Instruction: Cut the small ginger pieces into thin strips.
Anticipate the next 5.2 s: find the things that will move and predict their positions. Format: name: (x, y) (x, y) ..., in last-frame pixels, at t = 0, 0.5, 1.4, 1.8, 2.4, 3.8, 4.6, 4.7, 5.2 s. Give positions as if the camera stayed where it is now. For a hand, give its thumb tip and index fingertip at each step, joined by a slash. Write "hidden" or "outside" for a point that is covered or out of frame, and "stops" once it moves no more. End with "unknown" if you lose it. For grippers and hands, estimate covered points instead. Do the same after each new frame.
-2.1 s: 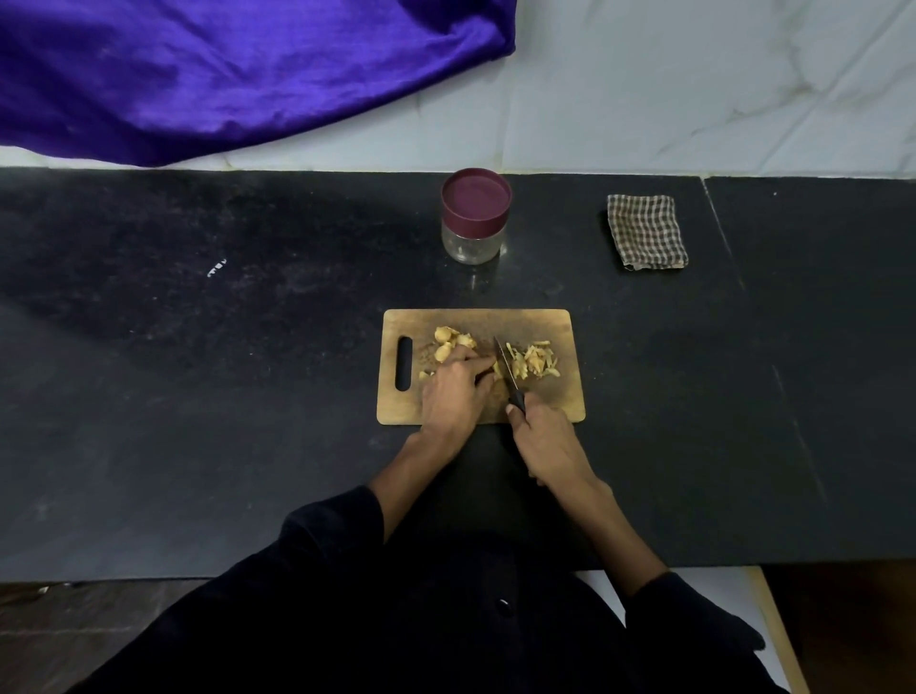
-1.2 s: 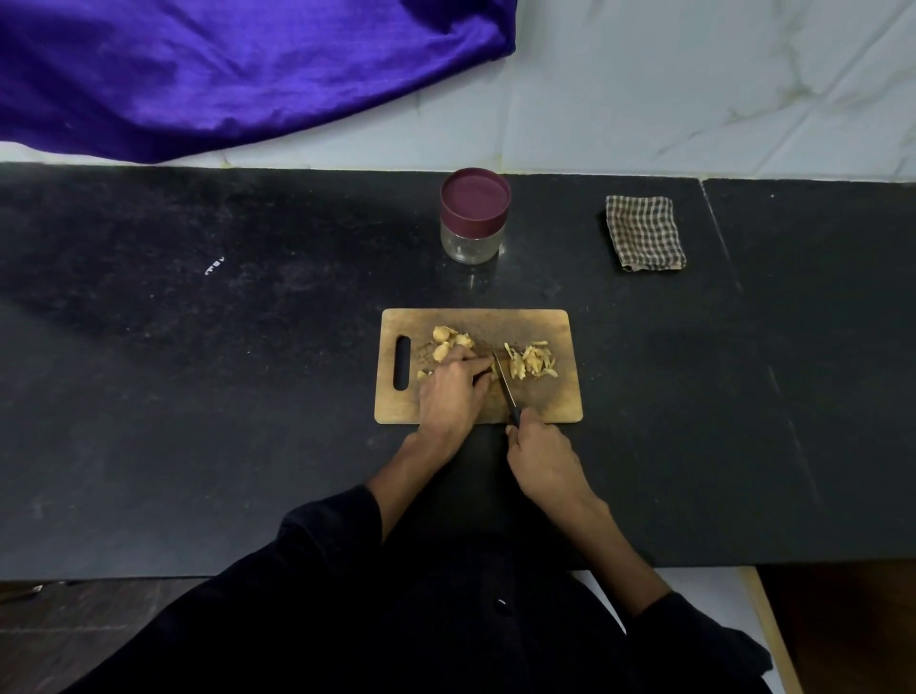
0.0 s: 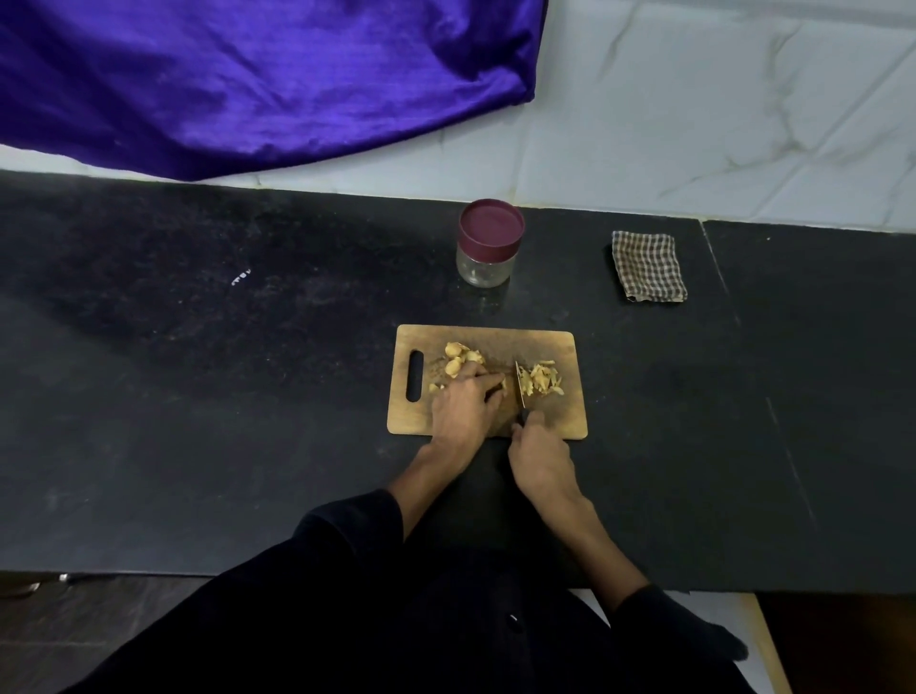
left hand: (499, 388)/(500, 371) (496, 387)/(501, 374) (500, 388)/(500, 375) (495, 387)/(497, 371) (494, 388)/(496, 380) (461, 386)/(469, 368) (424, 381)/(425, 366) (438, 377)/(437, 363) (456, 371)/(449, 356)

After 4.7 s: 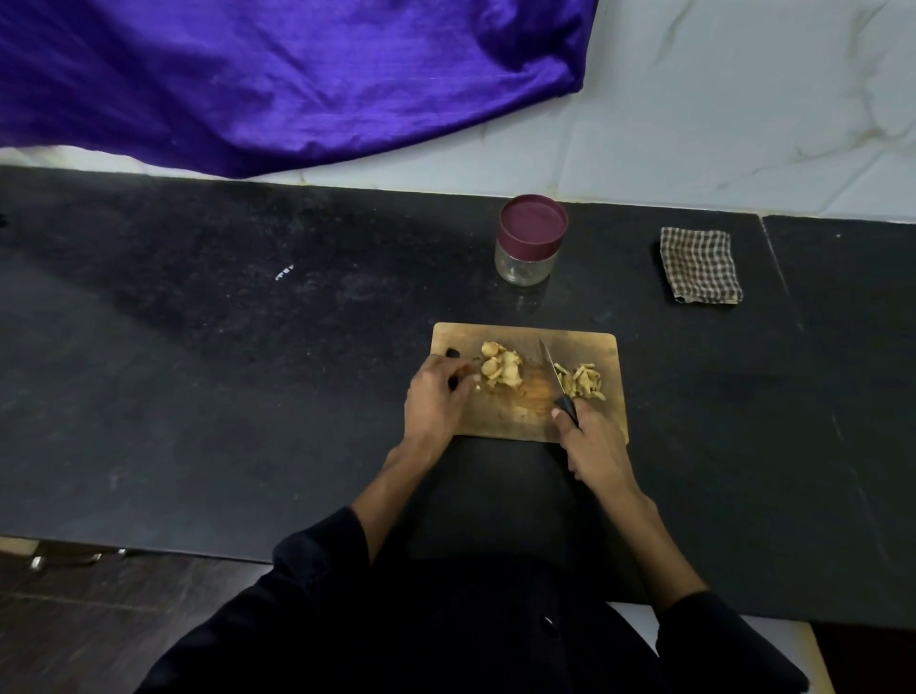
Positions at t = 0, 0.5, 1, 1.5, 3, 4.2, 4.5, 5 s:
black-handled knife: (557, 381) (561, 381) (561, 380) (563, 382) (566, 383) (552, 399) (550, 399) (547, 407)
left hand: (475, 377)/(474, 363) (494, 371)/(487, 356) (476, 365)/(478, 361) (529, 379)/(530, 373) (530, 392)/(545, 364) (531, 386)/(537, 372) stops
right hand: (553, 407)/(557, 413) (556, 407)/(559, 418) (557, 408)/(559, 418) (557, 406)/(557, 415) (562, 406)/(562, 420) (544, 429)/(551, 442) (540, 428)/(547, 437) (545, 442)/(550, 446)

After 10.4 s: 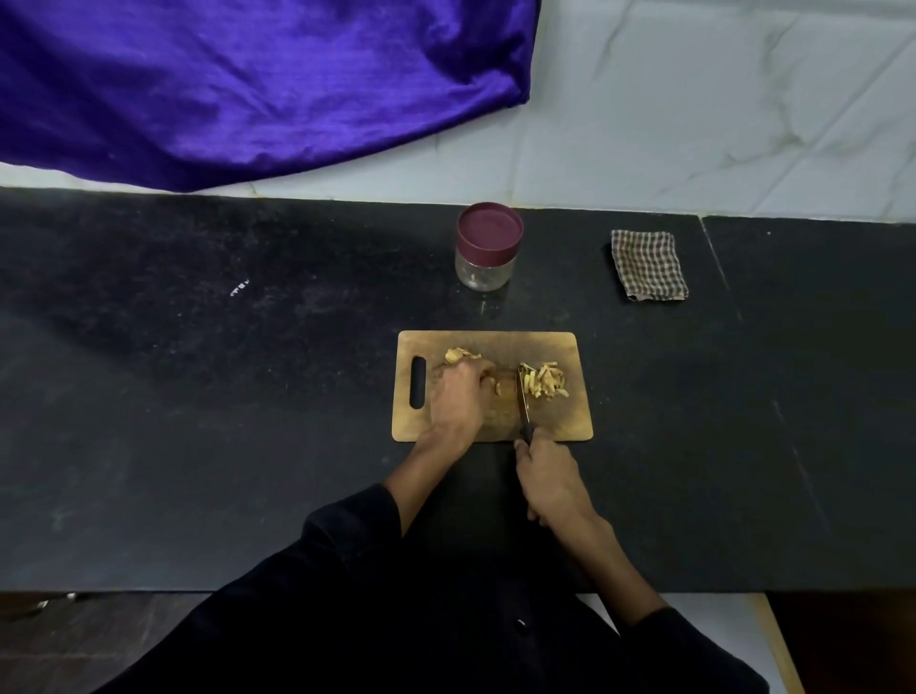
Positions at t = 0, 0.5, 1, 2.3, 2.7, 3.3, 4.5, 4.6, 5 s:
black-handled knife: (524, 403) (527, 408) (537, 403) (521, 376) stops
stacked ginger slices: hidden hidden hidden hidden (446, 353) (502, 386) stops
left hand: (486, 379)/(494, 371) (470, 374)/(482, 359) (480, 380)/(500, 359) (459, 358)/(458, 353) (446, 354)/(448, 347) (501, 387)/(508, 379) (472, 381)/(476, 361) (472, 384)/(471, 366) (473, 374)/(474, 359)
right hand: (516, 438)/(520, 448) (518, 437)/(525, 450) (538, 429)/(547, 423) (528, 401)/(524, 392) stops

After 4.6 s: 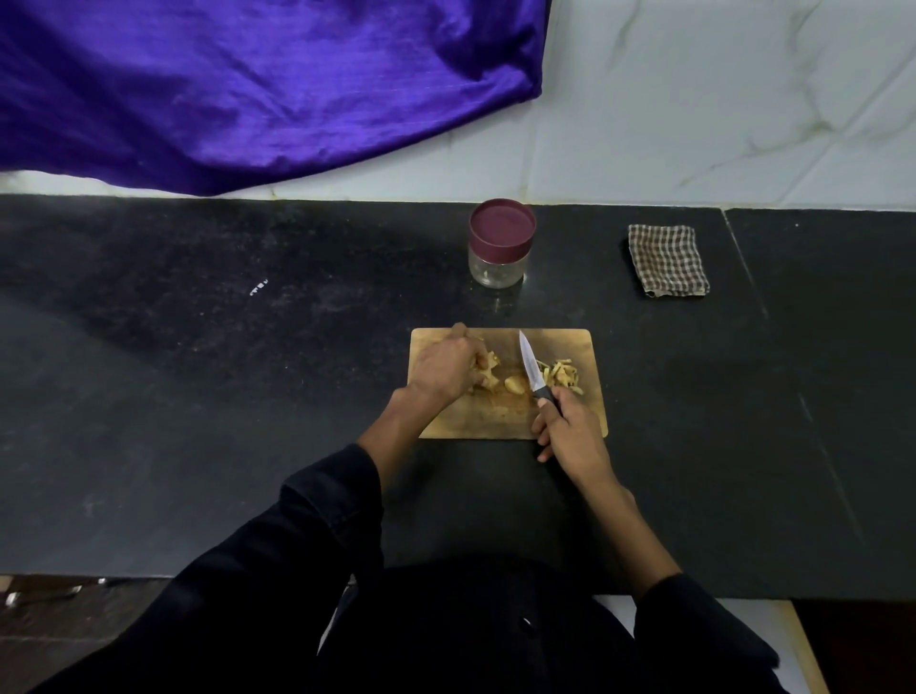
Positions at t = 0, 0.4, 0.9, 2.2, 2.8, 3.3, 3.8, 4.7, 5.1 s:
left hand: (484, 380)/(483, 362) (485, 371)/(486, 355) (481, 351)/(482, 350) (511, 375)/(517, 376) (515, 386)/(516, 367) (516, 389)/(528, 367) (517, 388)/(517, 370) (512, 386)/(511, 374) (513, 390)/(512, 376)
right hand: (543, 398)/(534, 393) (543, 399)/(534, 393) (542, 397)/(534, 391) (546, 399)/(536, 399) (548, 399)/(537, 402) (548, 398)/(536, 399) (548, 397)/(536, 397) (537, 415)/(537, 421) (529, 414)/(531, 420)

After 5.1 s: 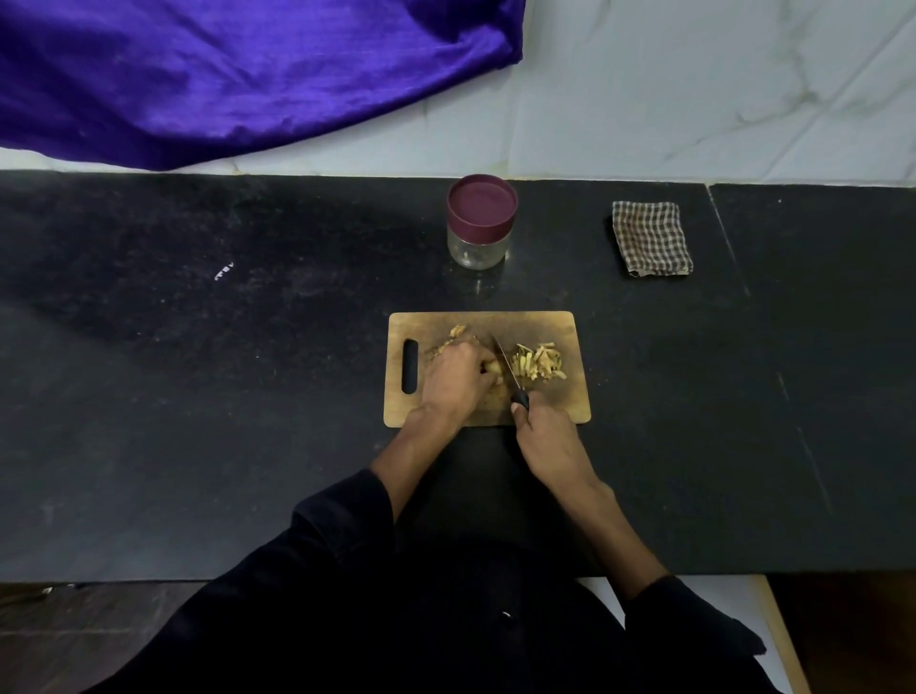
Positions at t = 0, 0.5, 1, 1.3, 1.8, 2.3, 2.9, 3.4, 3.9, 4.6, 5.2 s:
black-handled knife: (512, 375) (507, 366) (508, 377) (520, 394) (512, 384) (511, 381) (508, 378) (512, 385) (516, 381) (507, 381) (508, 386)
right hand: (512, 400)/(514, 406) (507, 395)/(511, 398) (510, 409)/(514, 412) (522, 425)/(525, 433) (514, 414)/(518, 422) (513, 410)/(517, 418) (511, 410)/(515, 413) (518, 412)/(522, 414) (515, 408)/(520, 416) (510, 413)/(515, 416) (514, 420)/(518, 423)

